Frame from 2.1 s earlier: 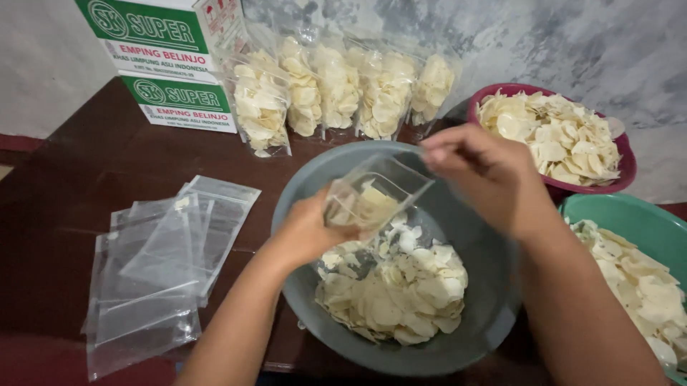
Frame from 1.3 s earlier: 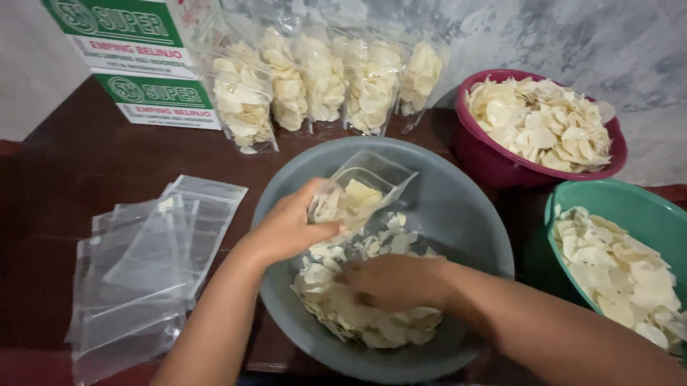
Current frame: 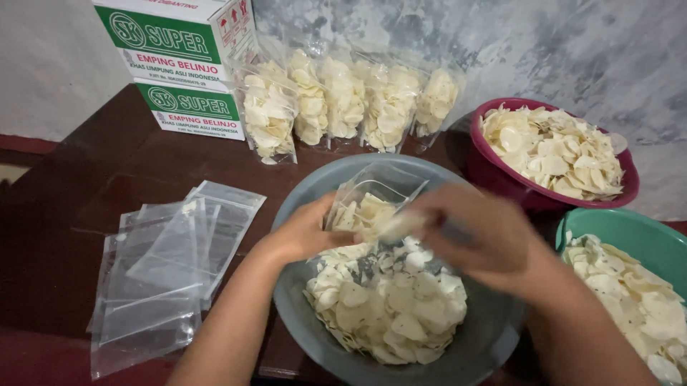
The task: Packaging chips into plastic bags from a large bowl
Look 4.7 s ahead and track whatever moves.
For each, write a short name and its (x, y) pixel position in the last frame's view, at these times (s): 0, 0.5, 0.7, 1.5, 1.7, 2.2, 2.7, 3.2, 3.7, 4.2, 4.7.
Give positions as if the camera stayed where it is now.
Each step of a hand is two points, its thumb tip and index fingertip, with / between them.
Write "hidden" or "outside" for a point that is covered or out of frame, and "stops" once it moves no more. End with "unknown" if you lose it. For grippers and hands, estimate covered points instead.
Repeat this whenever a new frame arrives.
clear plastic zip bag: (372, 206) (378, 223) (379, 223) (379, 222) (378, 222) (372, 224) (377, 210) (377, 210) (375, 220) (382, 228) (383, 226)
handful of pale chips: (399, 226) (384, 224) (386, 227) (382, 226) (382, 226) hidden hidden hidden hidden hidden hidden
handful of pale chips: hidden hidden hidden hidden hidden hidden hidden (360, 296) (398, 189) (392, 224) (390, 229)
left hand: (356, 244)/(353, 198) (370, 253)/(369, 216) (371, 249)/(368, 219) (372, 252)/(365, 210) (375, 253)/(369, 204) (372, 249)/(372, 203) (361, 237)/(350, 194) (362, 241)/(359, 205) (356, 247)/(362, 214) (365, 253)/(372, 212) (376, 245)/(372, 211)
right hand: (420, 237)/(412, 219) (404, 207)/(393, 196) (399, 201)/(401, 196) (402, 209)/(402, 220) (404, 207)/(406, 217) (391, 212)/(386, 221) (378, 329)/(341, 283) (376, 311)/(360, 301) (421, 203)/(406, 182) (413, 214)/(405, 213) (398, 214)/(399, 217)

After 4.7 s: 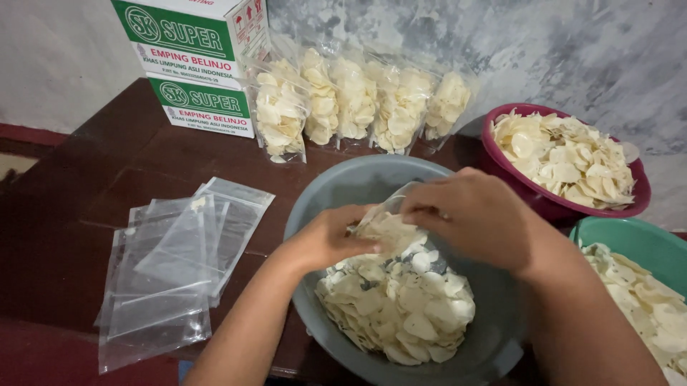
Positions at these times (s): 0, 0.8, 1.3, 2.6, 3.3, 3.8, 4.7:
clear plastic zip bag: (390, 226) (380, 233) (382, 237) (386, 230) (392, 235) (390, 232) (383, 203)
handful of pale chips: (398, 229) (380, 231) (379, 234) hidden hidden hidden hidden
left hand: (383, 246)/(379, 211) (377, 251)/(364, 222) (375, 251)/(370, 208) (377, 251)/(375, 186) (373, 261)/(375, 219) (363, 258)/(371, 229) (353, 238)/(360, 202)
right hand: (406, 215)/(408, 217) (392, 216)/(407, 225) (394, 222)/(402, 230) (390, 229)/(389, 227) (393, 223)/(405, 236) (398, 211)/(397, 215) (400, 331)/(385, 293)

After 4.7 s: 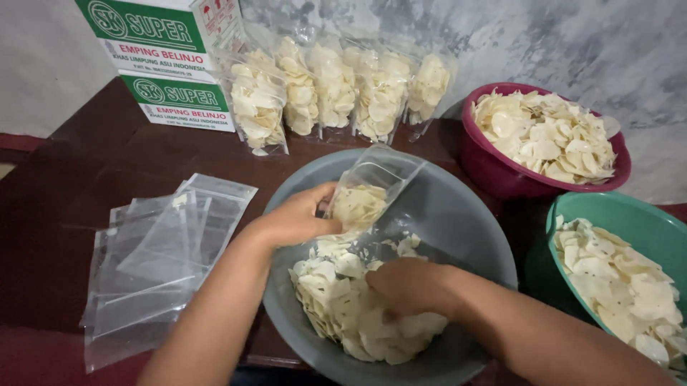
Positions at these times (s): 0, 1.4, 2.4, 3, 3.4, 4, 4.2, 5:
clear plastic zip bag: (368, 194) (371, 192) (374, 210) (378, 210) (356, 175) (366, 183) (367, 186) (372, 211)
round white chip: hidden hidden (407, 193) (394, 204) (370, 153) (379, 163) (381, 167) hidden
small bunch of pale chips: hidden hidden hidden hidden hidden hidden (339, 288) (389, 198)
left hand: (339, 230)/(345, 194) (342, 225)/(343, 187) (350, 240)/(355, 201) (346, 242)/(351, 203) (338, 212)/(337, 175) (338, 217)/(341, 179) (337, 218)/(342, 182) (346, 242)/(352, 203)
right hand: (391, 320)/(375, 284) (357, 319)/(348, 273) (417, 181)/(419, 172) (422, 168)/(419, 164) (364, 269)/(357, 251) (345, 304)/(322, 277) (346, 286)/(326, 285) (406, 196)/(407, 192)

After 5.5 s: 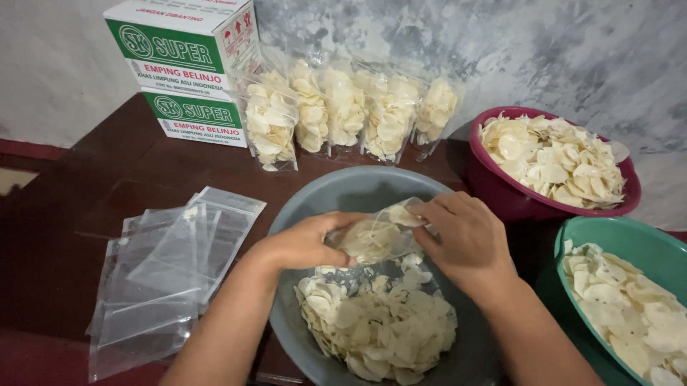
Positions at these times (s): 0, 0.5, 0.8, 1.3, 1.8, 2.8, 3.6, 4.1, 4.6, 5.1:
clear plastic zip bag: (378, 234) (378, 240) (376, 239) (378, 239) (379, 235) (367, 222) (372, 239) (376, 240) (377, 238) (374, 243)
small bunch of pale chips: (405, 216) (390, 230) (374, 232) (373, 233) (374, 232) hidden hidden hidden hidden hidden
round white chip: hidden hidden hidden hidden hidden hidden (403, 216) (385, 239) (396, 217) (378, 239)
left hand: (353, 265)/(366, 221) (353, 270)/(365, 226) (364, 269)/(368, 225) (367, 263)/(367, 223) (372, 253)/(372, 223) (356, 216)/(359, 209) (366, 233)/(372, 231) (371, 268)/(369, 228) (369, 264)/(367, 230) (370, 271)/(370, 228)
right hand: (413, 224)/(419, 219) (402, 232)/(408, 247) (406, 240)/(401, 248) (408, 247)/(408, 256) (402, 247)/(394, 247) (360, 311)/(349, 303) (420, 214)/(417, 201) (411, 231)/(402, 226) (413, 220)/(411, 211) (398, 238)/(394, 233)

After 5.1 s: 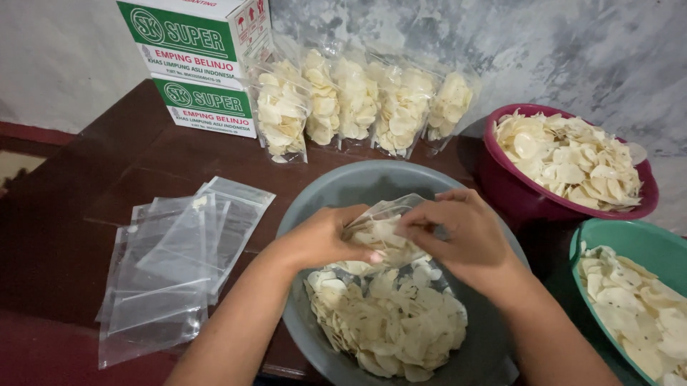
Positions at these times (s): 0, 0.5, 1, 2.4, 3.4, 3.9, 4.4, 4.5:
clear plastic zip bag: (383, 234) (378, 228) (374, 204) (377, 229) (385, 231) (391, 236) (377, 215) (368, 202)
pale chip: hidden hidden hidden (398, 211) (378, 227) hidden hidden hidden
left hand: (379, 262)/(378, 220) (386, 256)/(378, 220) (373, 218)/(363, 189) (378, 256)/(370, 223) (378, 270)/(382, 218) (374, 271)/(386, 226) (382, 236)/(378, 183) (382, 216)/(367, 178)
right hand: (408, 229)/(404, 224) (414, 238)/(399, 231) (425, 231)/(422, 232) (421, 219)/(416, 209) (401, 262)/(389, 231) (389, 279)/(380, 234) (506, 177)/(481, 192) (455, 201)/(451, 206)

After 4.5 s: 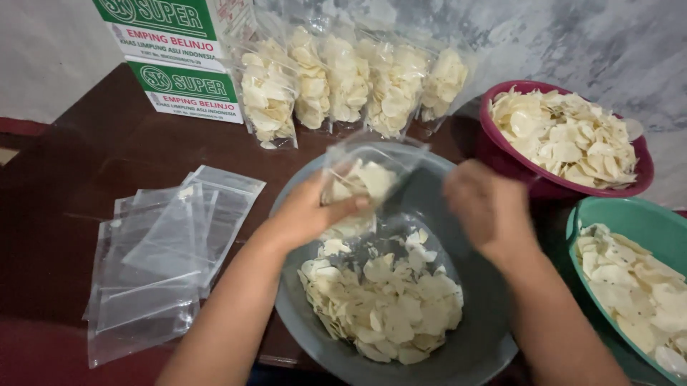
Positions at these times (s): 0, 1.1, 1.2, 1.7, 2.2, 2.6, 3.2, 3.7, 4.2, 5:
clear plastic zip bag: (361, 189) (377, 210) (375, 215) (376, 221) (374, 221) (378, 218) (372, 212) (369, 211) (368, 209) (351, 199)
pale chip: hidden (429, 185) (407, 207) (390, 218) (383, 223) hidden hidden hidden hidden hidden
left hand: (375, 204)/(359, 165) (372, 233)/(366, 191) (374, 245)/(374, 200) (366, 252)/(367, 218) (368, 248)/(368, 212) (370, 250)/(369, 213) (373, 244)/(365, 205) (377, 244)/(374, 199) (370, 226)/(367, 201) (355, 193)/(349, 162)
right hand: (449, 187)/(445, 192) (448, 187)/(444, 176) (420, 199)/(415, 191) (413, 220)/(401, 210) (404, 229)/(395, 220) (414, 221)/(395, 223) (411, 215)/(403, 210) (393, 230)/(384, 211) (437, 185)/(422, 184) (387, 289)/(379, 273)

